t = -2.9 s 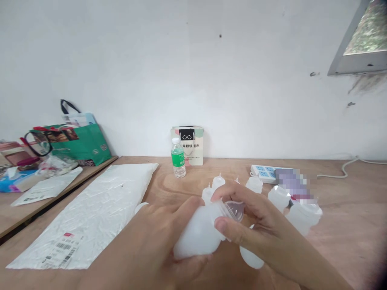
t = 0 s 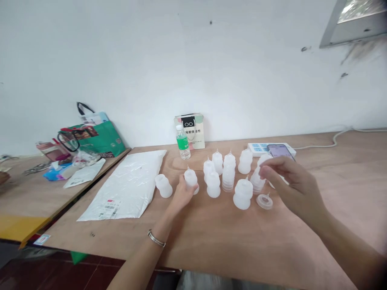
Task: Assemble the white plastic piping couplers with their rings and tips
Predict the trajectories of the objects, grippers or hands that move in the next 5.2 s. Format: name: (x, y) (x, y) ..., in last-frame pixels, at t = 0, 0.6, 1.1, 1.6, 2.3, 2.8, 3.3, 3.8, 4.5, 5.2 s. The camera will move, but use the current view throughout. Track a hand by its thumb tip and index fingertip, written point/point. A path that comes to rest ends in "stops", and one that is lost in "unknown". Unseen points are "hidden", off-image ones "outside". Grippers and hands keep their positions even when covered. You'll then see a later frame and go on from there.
white plastic bottle: (164, 186) (162, 185) (189, 195) (217, 224) (217, 232) (213, 230) (210, 223) (212, 225) (209, 231) (208, 231)
clear screw ring with tip: (264, 201) (266, 205) (269, 215) (245, 225) (241, 240) (237, 249) (236, 244) stops
left hand: (195, 182)/(191, 176) (169, 185)/(153, 177) (194, 212)/(184, 194) (228, 238)/(229, 230) (233, 265)/(227, 240) (206, 237)/(203, 223) (200, 231)/(199, 221) (198, 237)/(202, 224) (211, 262)/(203, 235) (208, 260)/(201, 234)
right hand: (262, 168)/(263, 172) (260, 202)/(262, 191) (262, 226)/(276, 203) (238, 234)/(244, 213) (234, 244)/(233, 225) (233, 244)/(239, 247) (235, 243)/(237, 239) (238, 245)/(237, 236) stops

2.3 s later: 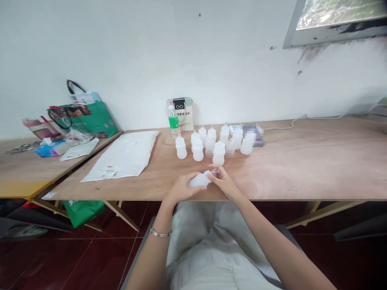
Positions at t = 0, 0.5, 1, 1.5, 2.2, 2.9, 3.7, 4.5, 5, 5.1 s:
white plastic bottle: (199, 181) (196, 182) (194, 178) (195, 178) (193, 180) (192, 180) (193, 182) (190, 171) (195, 166) (195, 167)
clear screw ring with tip: (212, 174) (209, 180) (209, 177) (210, 176) (209, 178) (209, 178) (208, 178) (189, 162) (194, 158) (193, 159)
left hand: (206, 188)/(204, 178) (189, 177)/(188, 171) (185, 175)/(185, 172) (184, 174)/(187, 172) (191, 185)/(188, 175) (190, 184)/(186, 174) (191, 185)/(190, 177) (195, 177)/(189, 171) (198, 173)/(192, 169) (198, 173)/(192, 169)
right hand: (207, 174)/(208, 168) (206, 175)/(211, 180) (208, 173)/(211, 176) (209, 174)/(210, 174) (208, 173)/(209, 176) (208, 175)/(210, 175) (207, 177)/(208, 175) (215, 167)/(211, 162) (230, 138)/(233, 135) (231, 138)/(233, 135)

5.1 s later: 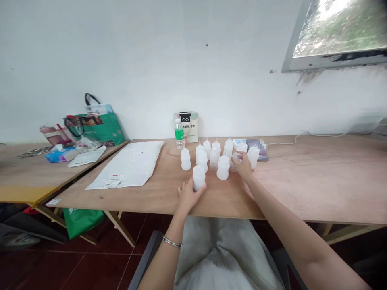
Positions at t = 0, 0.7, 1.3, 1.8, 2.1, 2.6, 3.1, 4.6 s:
white plastic bottle: (223, 168) (223, 168) (223, 169) (236, 172) (261, 171) stops
white plastic bottle: (202, 161) (202, 161) (202, 161) (202, 161) (202, 161) (202, 161) (202, 161) (214, 186)
clear dome cap: (236, 157) (225, 156) (225, 158) (238, 163) (264, 164) (267, 160) stops
clear dome cap: hidden hidden hidden hidden (235, 159) (236, 160) (216, 146) (216, 175)
right hand: (236, 152)/(238, 149) (220, 159)/(223, 149) (219, 161)/(224, 150) (231, 168)/(240, 154) (254, 167)/(275, 153) (231, 156)/(237, 150) (213, 147)/(219, 138) (210, 176)/(214, 164)

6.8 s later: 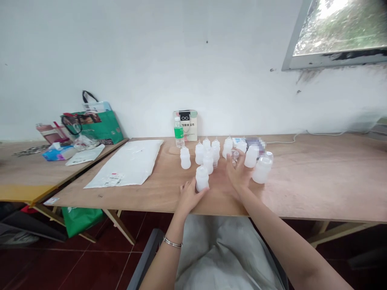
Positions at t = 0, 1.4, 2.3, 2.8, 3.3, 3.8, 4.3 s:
white plastic bottle: (185, 159) (185, 159) (185, 159) (185, 159) (198, 169) (213, 180) (213, 181)
clear screw ring with tip: (184, 151) (184, 151) (184, 151) (184, 151) (198, 159) (214, 169) (214, 173)
white plastic bottle: (202, 179) (206, 179) (219, 169) (224, 165) stops
clear screw ring with tip: (202, 171) (209, 171) (222, 162) (225, 160) (225, 160) hidden hidden
clear dome cap: (234, 156) (207, 166) (222, 158) (226, 155) stops
clear dome cap: hidden (230, 165) (230, 165) (235, 164) (239, 166) (218, 161) (216, 170)
left hand: (206, 188)/(200, 180) (213, 192)/(206, 185) (211, 191)/(206, 182) (194, 170)/(190, 165) unknown
right hand: (227, 155)/(232, 148) (203, 171)/(204, 166) (214, 169)/(219, 160) (233, 157)/(237, 151) (236, 163)/(241, 158) (214, 166)/(216, 156) (211, 173)/(212, 162)

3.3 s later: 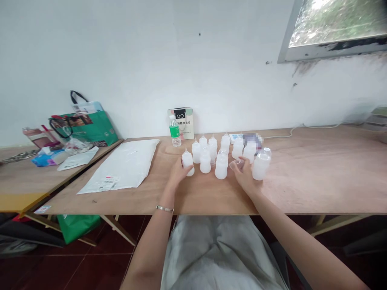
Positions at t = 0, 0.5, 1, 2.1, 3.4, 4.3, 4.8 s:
white plastic bottle: (194, 168) (210, 181) (210, 181) (215, 166) hidden (181, 161) (181, 161)
clear screw ring with tip: (194, 159) (211, 169) (212, 173) (215, 157) hidden hidden hidden
white plastic bottle: (221, 167) (221, 167) (221, 167) (202, 175) (176, 160) (171, 166) (171, 166)
clear screw ring with tip: (222, 159) hidden hidden (202, 165) hidden hidden hidden
white plastic bottle: (197, 153) (197, 153) (197, 153) (197, 153) (197, 153) (204, 159) (207, 177)
clear dome cap: (223, 155) (223, 155) (223, 155) (202, 159) hidden (168, 156) (168, 156)
clear dome cap: (236, 164) (214, 162) (212, 170) (216, 154) hidden hidden hidden
clear dome cap: hidden hidden hidden hidden (211, 153) (212, 149) (214, 143)
right hand: (234, 161)/(238, 155) (211, 166)/(212, 156) (208, 174)/(209, 162) (208, 166)/(213, 156) (209, 154)/(211, 150) (209, 146)/(211, 142) (208, 144)/(212, 140)

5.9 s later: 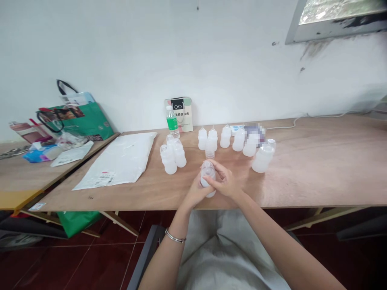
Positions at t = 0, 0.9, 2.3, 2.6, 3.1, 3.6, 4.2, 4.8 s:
white plastic bottle: (208, 180) (186, 166) (178, 166) stops
white plastic bottle: (203, 139) (203, 139) hidden (207, 141) (213, 168) (213, 171) (211, 171) (187, 160)
clear dome cap: (207, 168) (185, 157) (176, 157) stops
clear dome cap: hidden (211, 147) (223, 144) (224, 144) (218, 148) (215, 161) (211, 161) (186, 149)
stack of clear dome caps: (210, 150) (210, 150) (222, 152) stops
left hand: (217, 184)/(214, 172) (190, 172)/(185, 168) unknown
right hand: (204, 177)/(203, 163) (219, 163)/(218, 154) (220, 145)/(223, 139) (221, 144)/(223, 139) (221, 145)/(219, 139) (210, 166)/(209, 157) (208, 165)/(206, 158) (183, 152)/(185, 142)

